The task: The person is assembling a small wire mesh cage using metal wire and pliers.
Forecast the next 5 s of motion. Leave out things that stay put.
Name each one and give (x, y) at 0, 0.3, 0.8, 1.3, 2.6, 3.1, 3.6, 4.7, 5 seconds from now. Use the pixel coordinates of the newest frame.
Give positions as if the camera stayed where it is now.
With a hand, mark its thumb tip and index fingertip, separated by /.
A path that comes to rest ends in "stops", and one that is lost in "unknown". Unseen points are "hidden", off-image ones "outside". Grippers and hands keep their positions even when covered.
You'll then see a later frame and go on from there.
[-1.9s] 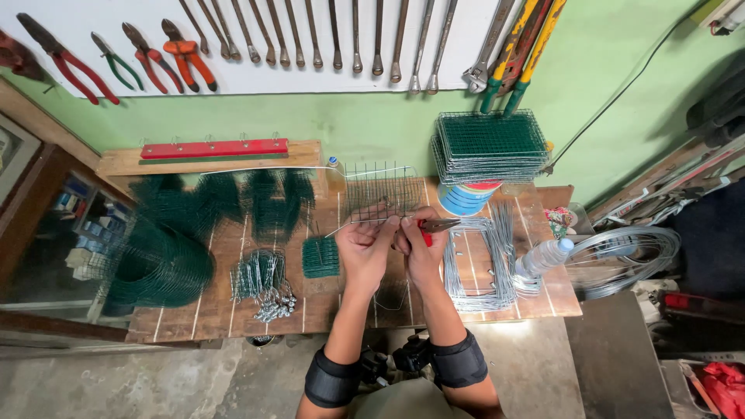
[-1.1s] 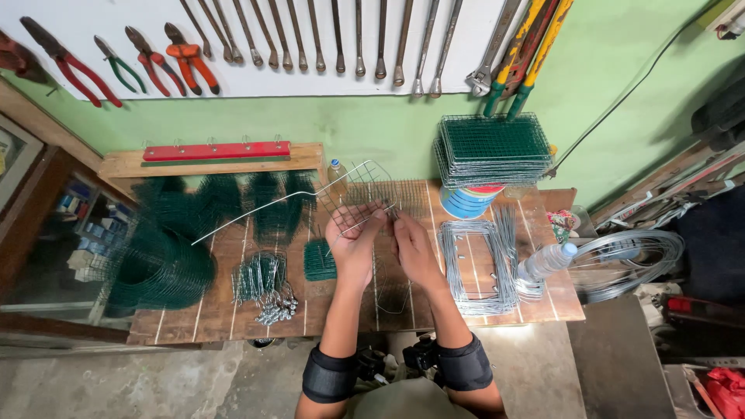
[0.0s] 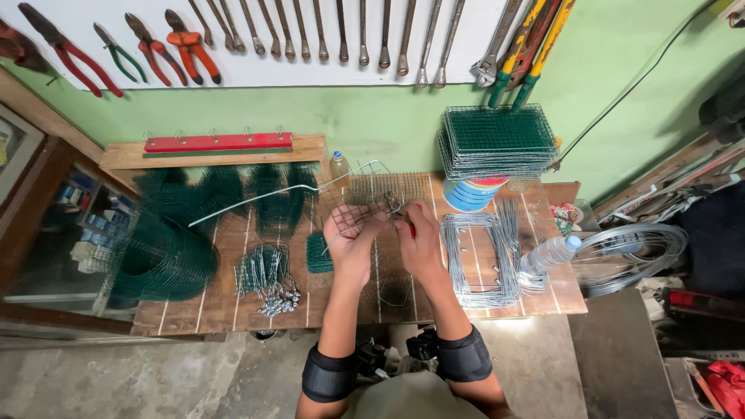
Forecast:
small wire mesh panel with bent wire frame: (363, 200) (374, 196) (371, 199) (371, 206) (377, 204) (398, 223) (373, 189) (321, 163) (304, 160)
red-handled needle-nose pliers: (409, 220) (418, 212) (414, 222) (407, 222) (434, 218) (444, 213) (442, 210) (375, 199) (357, 196)
left hand: (380, 217)/(365, 209) (388, 221)/(377, 210) (390, 220)/(377, 213) (389, 223)/(378, 214) (399, 231)/(385, 198) (379, 230)/(395, 220) (354, 201)/(329, 181) (331, 192)/(326, 186) (317, 187)/(313, 186)
right hand: (399, 218)/(404, 219) (406, 225)/(416, 214) (406, 221)/(415, 224) (405, 223)/(408, 228) (449, 198)/(428, 212) (435, 202)/(429, 187) (419, 203)/(419, 211) (360, 191)/(358, 197) (346, 188)/(340, 198)

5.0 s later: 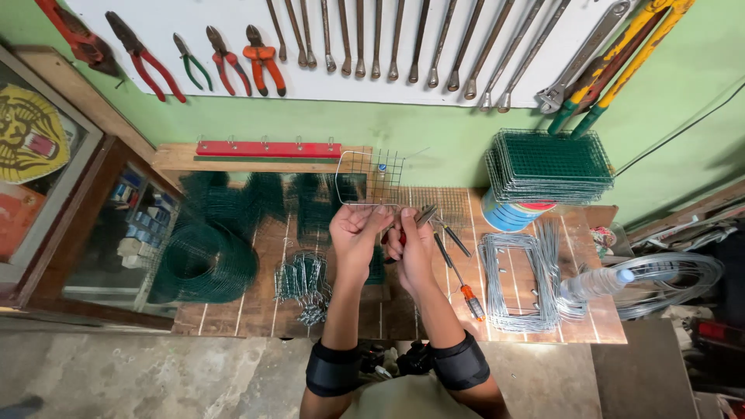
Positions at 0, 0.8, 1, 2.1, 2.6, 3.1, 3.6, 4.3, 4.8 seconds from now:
small wire mesh panel with bent wire frame: (370, 180) (333, 194) (333, 197) (330, 205) (328, 208) (334, 212) (335, 224) (314, 217) (323, 223)
red-handled needle-nose pliers: (419, 220) (394, 228) (391, 229) (389, 238) (389, 247) (394, 246) (397, 238) (366, 241) (368, 241)
left hand: (381, 209)/(376, 207) (356, 213)/(352, 210) (356, 215)/(353, 212) (355, 225)/(349, 221) (355, 228)/(346, 219) (362, 231)/(352, 223) (364, 240)/(355, 232) (345, 228)/(330, 216) (354, 233)/(340, 230)
right hand: (409, 212)/(401, 221) (379, 222)/(369, 213) (377, 222)/(367, 214) (371, 233)/(366, 220) (366, 237)/(365, 224) (372, 235)/(372, 227) (373, 232)/(374, 235) (366, 240)/(366, 235) (369, 239)/(368, 255)

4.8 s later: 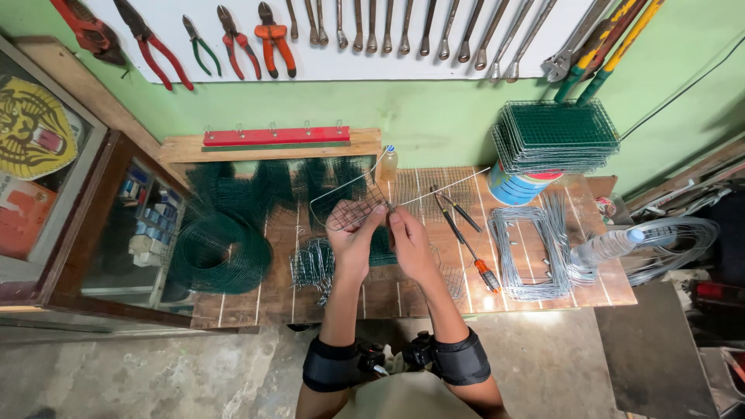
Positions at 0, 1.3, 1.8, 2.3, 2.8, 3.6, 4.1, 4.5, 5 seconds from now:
small wire mesh panel with bent wire frame: (347, 201) (347, 198) (355, 199) (341, 203) (339, 205) (337, 207) (341, 214) (348, 219) (350, 225)
red-handled needle-nose pliers: (392, 216) (410, 199) (410, 203) (404, 215) (399, 221) (389, 220) (396, 219) (391, 218) (388, 221)
left hand: (380, 209)/(366, 207) (376, 217)/(366, 202) (379, 219)/(374, 209) (376, 215)/(365, 209) (375, 214)/(362, 209) (371, 218)/(359, 215) (376, 221)/(362, 218) (377, 222)/(372, 216) (375, 222)/(364, 223)
right hand: (394, 214)/(393, 231) (398, 214)/(399, 193) (396, 224)/(403, 201) (395, 218)/(397, 214) (391, 218)/(391, 217) (386, 224)/(390, 225) (384, 220)/(383, 213) (386, 218)/(389, 222) (386, 222)/(383, 239)

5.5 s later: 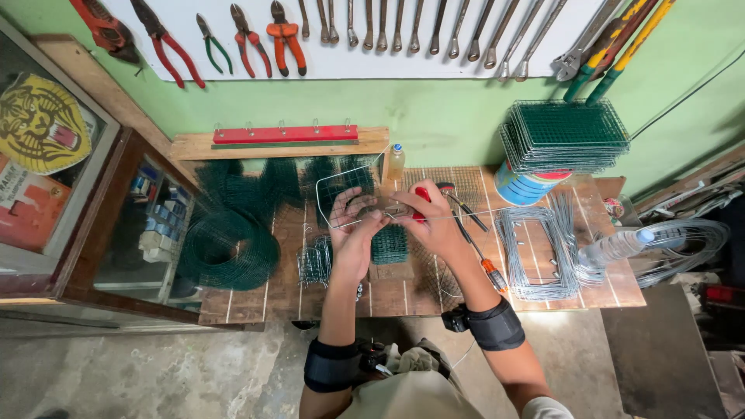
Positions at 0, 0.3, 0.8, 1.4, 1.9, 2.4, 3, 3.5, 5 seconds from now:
small wire mesh panel with bent wire frame: (348, 196) (355, 195) (359, 196) (360, 201) (377, 198) (440, 173) (485, 166) (470, 164) (468, 163)
red-handled needle-nose pliers: (412, 204) (414, 204) (416, 208) (415, 217) (426, 228) (488, 208) (535, 209) (509, 205) (467, 201)
left hand: (376, 215)/(359, 189) (381, 215)/(367, 189) (385, 216)/(374, 193) (389, 220)/(375, 197) (407, 219)/(386, 193) (432, 200)/(414, 167) (466, 199)/(463, 176) (458, 199)/(447, 174) (460, 200)/(456, 187)
right hand: (398, 218)/(398, 193) (399, 225)/(399, 198) (397, 225)/(409, 205) (400, 224)/(415, 218) (407, 232)/(415, 212) (480, 190)/(474, 198) (526, 193)/(516, 196) (498, 192)/(490, 203) (466, 207)/(460, 229)

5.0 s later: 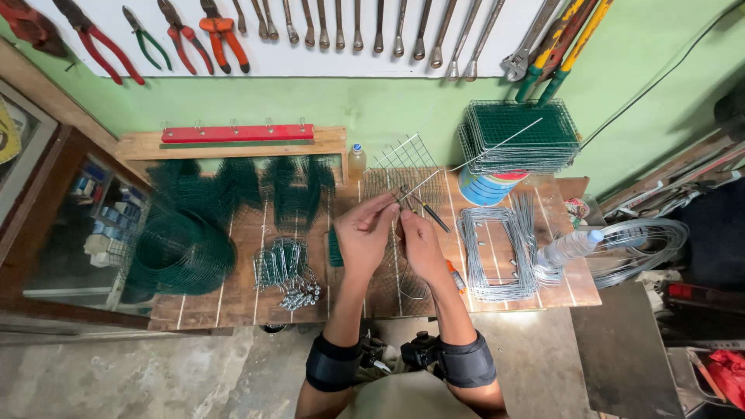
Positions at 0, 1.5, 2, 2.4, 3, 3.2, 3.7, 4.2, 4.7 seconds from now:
small wire mesh panel with bent wire frame: (404, 169) (415, 184) (413, 185) (410, 184) (407, 184) (406, 182) (412, 189) (411, 184) (404, 191)
red-handled needle-nose pliers: (406, 207) (421, 228) (419, 229) (412, 223) (407, 223) (409, 224) (412, 225) (423, 230) (445, 235)
left hand: (393, 208)/(390, 194) (400, 223)/(397, 201) (400, 221)/(400, 207) (398, 221)/(398, 207) (394, 223)/(392, 208) (395, 224)/(394, 208) (402, 226)/(402, 212) (398, 223)/(395, 202) (385, 220)/(383, 202)
right hand: (405, 213)/(401, 235) (409, 224)/(417, 227) (412, 223)/(413, 223) (411, 222)/(412, 230) (406, 222)/(406, 226) (408, 225)/(406, 227) (413, 228)/(410, 239) (414, 229)/(416, 228) (439, 220)/(436, 200)

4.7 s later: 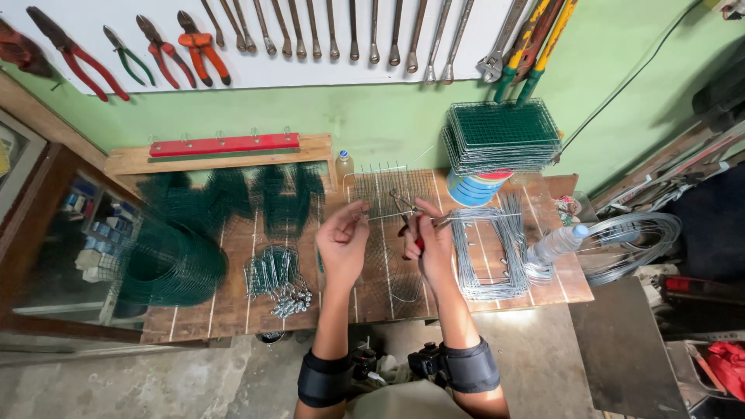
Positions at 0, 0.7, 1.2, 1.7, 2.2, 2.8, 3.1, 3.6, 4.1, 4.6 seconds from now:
small wire mesh panel with bent wire frame: (381, 192) (368, 187) (367, 186) (374, 195) (360, 189) (369, 190) (379, 191) (389, 191) (398, 196) (396, 199)
red-handled needle-nose pliers: (423, 234) (425, 221) (420, 228) (417, 226) (381, 221) (385, 219) (394, 218) (404, 214) stops
left hand: (363, 221)/(361, 204) (371, 220)/(360, 192) (368, 216)/(356, 193) (368, 217)/(368, 204) (366, 215)/(362, 201) (375, 216)/(371, 202) (383, 215)/(380, 201) (396, 211)/(393, 197) (396, 217)/(400, 205) (391, 215)/(397, 206)
right hand: (416, 219)/(413, 200) (412, 210)/(401, 207) (406, 217)/(394, 208) (404, 212)/(395, 205) (380, 224)/(374, 221) (387, 218)/(381, 236) (396, 219)/(391, 241) (406, 216)/(402, 239) (410, 217)/(410, 240) (409, 216)/(410, 236)

